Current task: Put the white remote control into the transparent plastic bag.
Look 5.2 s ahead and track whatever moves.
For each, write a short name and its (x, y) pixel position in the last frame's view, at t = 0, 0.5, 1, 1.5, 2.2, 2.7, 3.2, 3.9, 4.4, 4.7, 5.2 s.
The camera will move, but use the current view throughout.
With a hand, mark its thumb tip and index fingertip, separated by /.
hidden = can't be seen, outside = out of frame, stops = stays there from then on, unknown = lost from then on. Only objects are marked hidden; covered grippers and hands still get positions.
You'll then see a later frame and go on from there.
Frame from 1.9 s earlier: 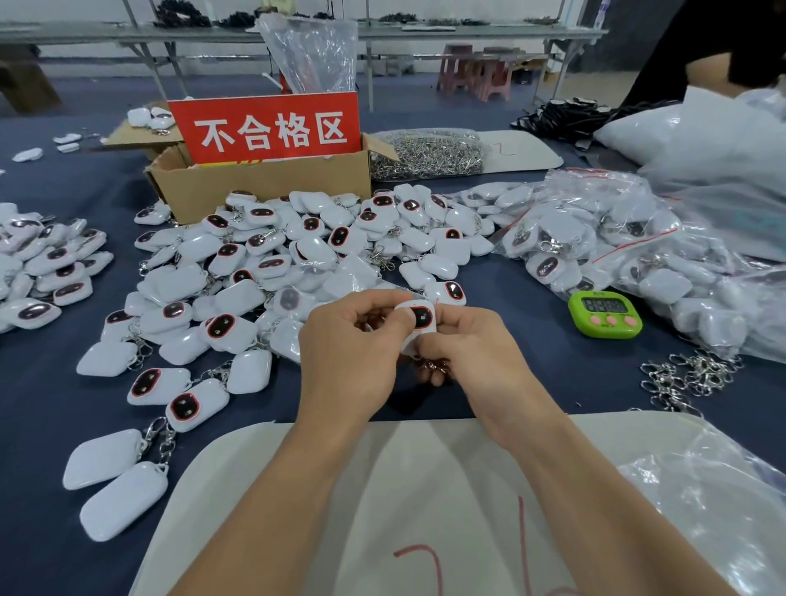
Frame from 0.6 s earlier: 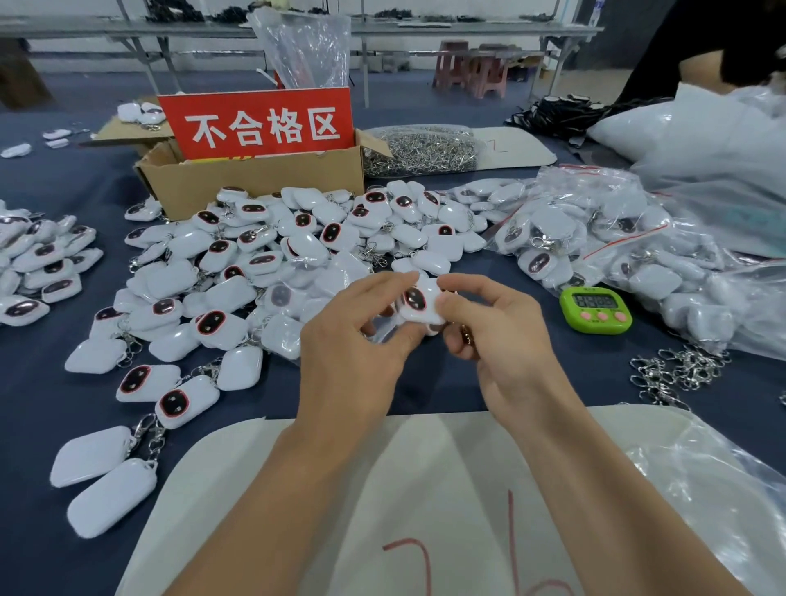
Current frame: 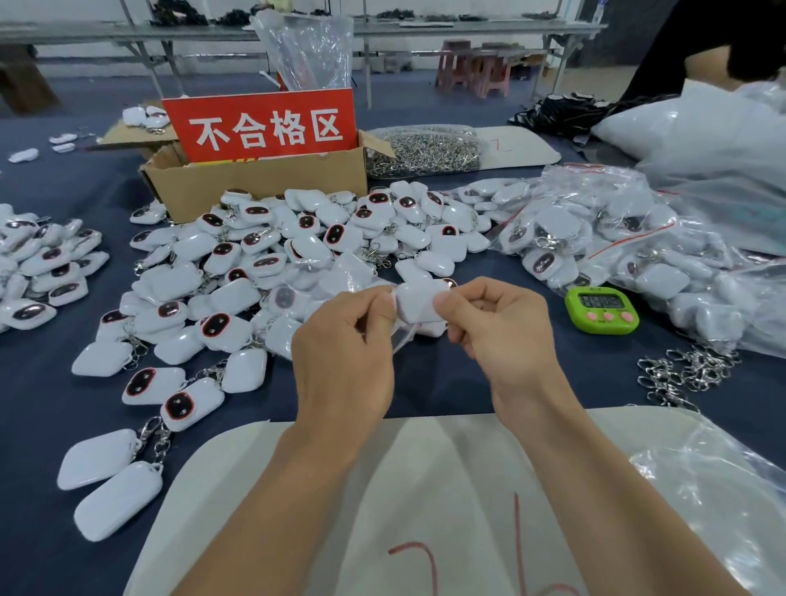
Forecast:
white remote control keychain: (430, 328) (430, 328) (430, 328) (430, 328) (430, 328) (439, 334) (493, 294) (436, 321) stops
transparent zip plastic bag: (325, 299) (330, 298) (333, 296) (328, 300) (354, 283) (260, 248) (348, 347) (329, 345) (322, 342) stops
left hand: (384, 293)/(397, 299) (380, 326)/(368, 353) (393, 332)/(397, 304) (416, 319)/(434, 286) (332, 269)/(323, 238) (201, 159)/(172, 100) (449, 345)/(464, 301) (428, 317)/(436, 291) (424, 328)/(442, 286) (427, 329)/(439, 286) (418, 323)/(442, 286)
right hand: (434, 298)/(440, 313) (431, 310)/(427, 316) (432, 310)/(441, 330) (411, 342)/(384, 334) (452, 329)/(433, 299) (435, 344)/(420, 313) (477, 309)/(469, 305) (435, 323)/(410, 313) (440, 330)/(416, 314) (439, 326)/(414, 311) (434, 326)/(415, 316)

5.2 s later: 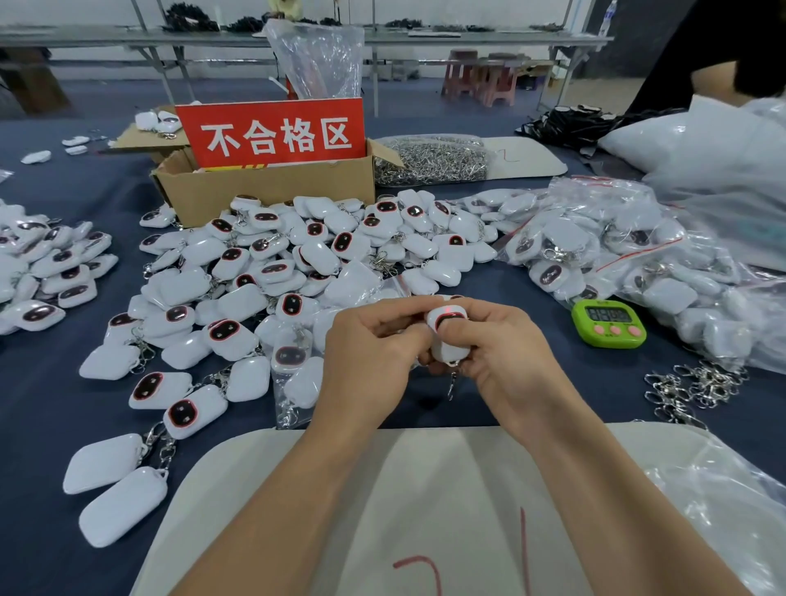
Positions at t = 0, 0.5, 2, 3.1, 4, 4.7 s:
white remote control keychain: (448, 333) (443, 326) (452, 305) (444, 334) (441, 316) hidden
transparent zip plastic bag: (325, 350) (323, 351) (342, 347) (336, 353) stops
left hand: (426, 334)/(451, 297) (429, 321)/(448, 294) (420, 304)/(411, 285) (413, 328)/(396, 279) (413, 347)/(405, 274) (429, 337)/(445, 269)
right hand: (442, 336)/(422, 325) (433, 355)/(414, 317) (465, 304)/(458, 315) (456, 322)/(461, 341) (455, 318)/(454, 333) (478, 310)/(467, 270)

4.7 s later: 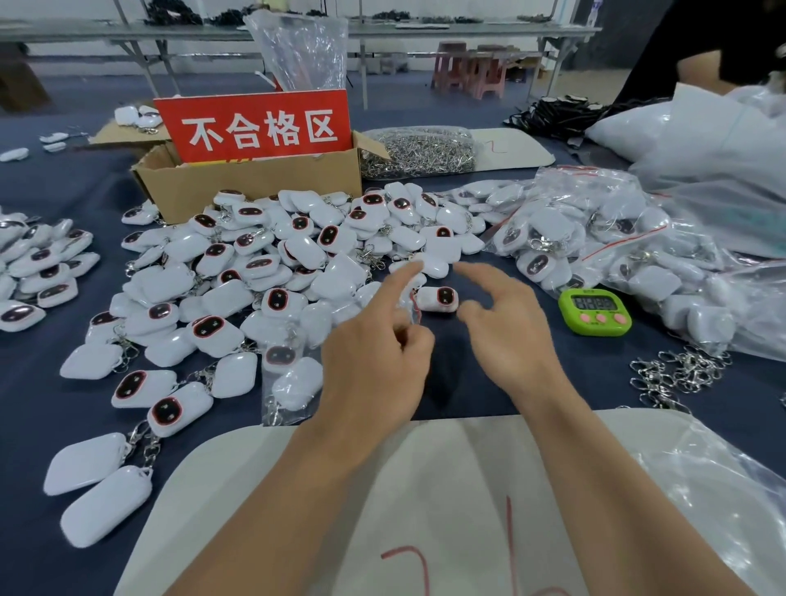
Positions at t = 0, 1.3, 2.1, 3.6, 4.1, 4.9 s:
white remote control keychain: (436, 299) (427, 299) (424, 310) (415, 297) (428, 305) (450, 296)
left hand: (413, 330)/(428, 261) (400, 300)/(417, 267) (408, 288)/(436, 274) (413, 286)/(412, 277) (406, 315)/(408, 272) (424, 330)/(398, 329)
right hand: (463, 302)/(451, 262) (419, 315)/(430, 343) (434, 295)/(406, 299) (420, 323)/(409, 291) (436, 311)/(431, 293) (459, 287)/(459, 292)

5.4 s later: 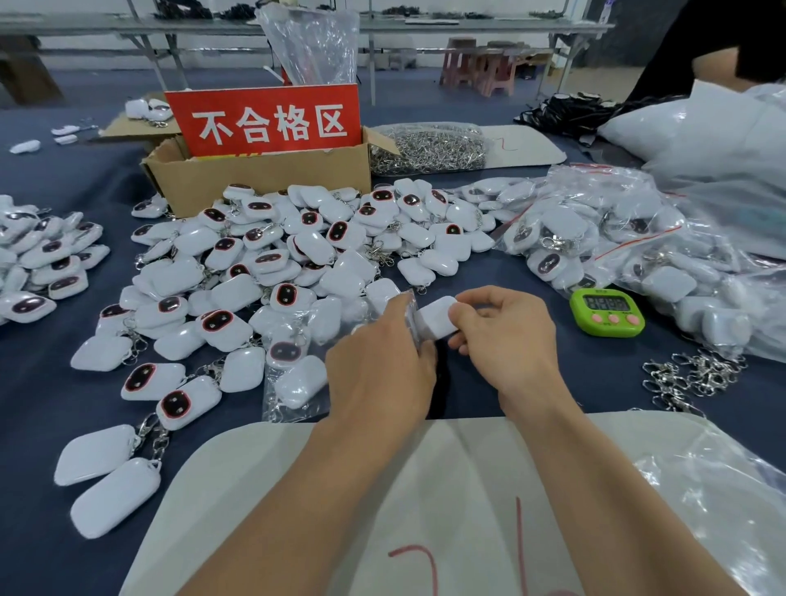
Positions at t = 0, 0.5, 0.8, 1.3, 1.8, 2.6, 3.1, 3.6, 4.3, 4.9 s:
white remote control keychain: (438, 262) (438, 262) (438, 262) (433, 262) (503, 308) (478, 303) (443, 311) (452, 322) (440, 305) (439, 311)
transparent zip plastic bag: (323, 350) (331, 350) (364, 351) stops
left hand: (426, 325)/(407, 279) (436, 319)/(440, 248) (248, 255)/(261, 226) (247, 281)/(249, 246) (308, 331)/(315, 317) (333, 265)/(348, 268) (434, 301)/(446, 282) (438, 318)/(450, 292) (428, 297)/(428, 283) (429, 317)/(435, 294)
right hand: (456, 307)/(453, 303) (431, 320)/(410, 337) (489, 301)/(467, 289) (441, 283)/(421, 259) (505, 308)/(517, 294) (470, 306)/(465, 307) (449, 310)/(428, 309) (444, 308)/(437, 321) (431, 318)/(428, 306) (446, 310)/(445, 291)

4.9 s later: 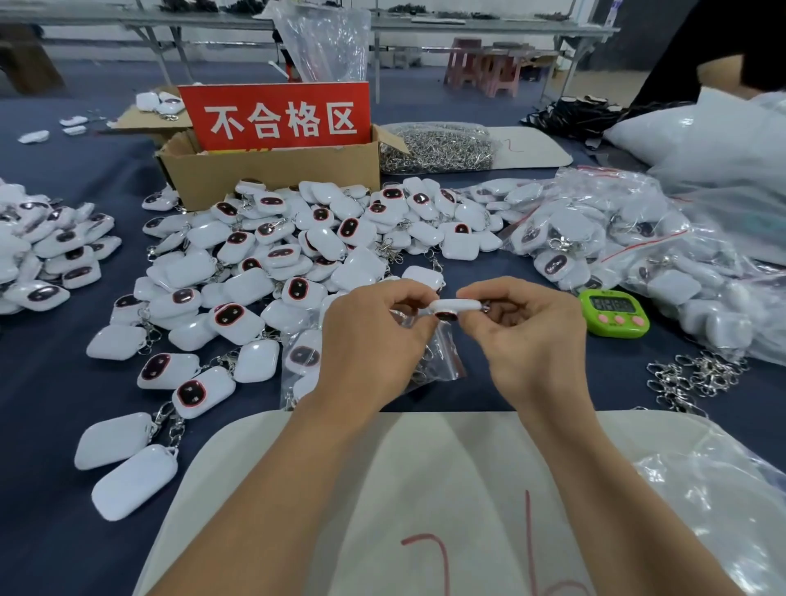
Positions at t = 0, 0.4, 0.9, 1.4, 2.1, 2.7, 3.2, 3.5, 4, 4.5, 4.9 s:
white remote control keychain: (452, 307) (451, 295) (487, 299) hidden hidden hidden hidden hidden hidden hidden hidden
white remote control keychain: (422, 278) (422, 278) (422, 278) (422, 278) (422, 278) (437, 285) (478, 288) (482, 307) (474, 297) (471, 313) (470, 312)
transparent zip plastic bag: (371, 347) (371, 347) (342, 345) (337, 349) (373, 355) (373, 355) (373, 355) (373, 355) (337, 360) stops
left hand: (439, 313)/(446, 291) (456, 302)/(446, 308) (467, 331)/(438, 256) (448, 323)/(456, 238) (267, 256)/(277, 228) (314, 291)/(340, 287) (327, 321)/(365, 305) (314, 298)/(355, 282) (447, 296)/(460, 273) (444, 301)/(473, 280) (463, 299)/(493, 287)
right hand: (456, 306)/(457, 288) (473, 287)/(455, 303) (491, 290)/(499, 300) (450, 322)/(434, 334) (484, 313)/(470, 294) (448, 291)/(442, 285) (492, 287)/(479, 281) (486, 310)/(482, 313) (472, 311)/(459, 298) (468, 316)/(451, 315) (468, 322)/(448, 316)

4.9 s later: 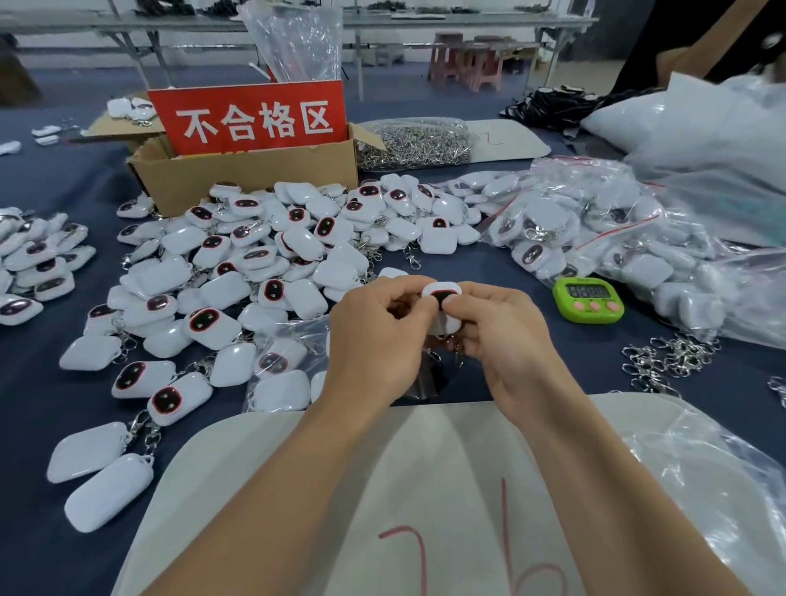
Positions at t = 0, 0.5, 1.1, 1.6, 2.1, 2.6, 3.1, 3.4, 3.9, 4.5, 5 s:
white remote control keychain: (442, 306) (442, 300) (442, 287) (447, 293) (456, 289) hidden hidden hidden hidden hidden hidden
white remote control keychain: (392, 274) (392, 274) (392, 274) (392, 274) (392, 274) (392, 274) (392, 274) (381, 285) (378, 303) (462, 284) (459, 291)
transparent zip plastic bag: (317, 360) (318, 359) (314, 358) (316, 358) (312, 358) (306, 358) (349, 352) stops
left hand: (436, 293)/(463, 280) (436, 289)/(458, 282) (420, 295)/(425, 271) (435, 304)/(439, 257) (435, 303)/(410, 270) (395, 297)/(409, 236) (255, 273)/(265, 236) (343, 344)/(362, 303) (338, 294)/(341, 281) (287, 311)/(299, 319) (335, 374)/(362, 306)
right hand: (445, 316)/(424, 311) (442, 330)/(417, 298) (457, 301)/(452, 277) (460, 298)/(451, 282) (465, 285)/(464, 286) (406, 309)/(391, 337) (450, 279)/(428, 271) (409, 292)/(375, 271) (399, 307)/(388, 288) (484, 288)/(476, 267) (478, 290)/(469, 270)

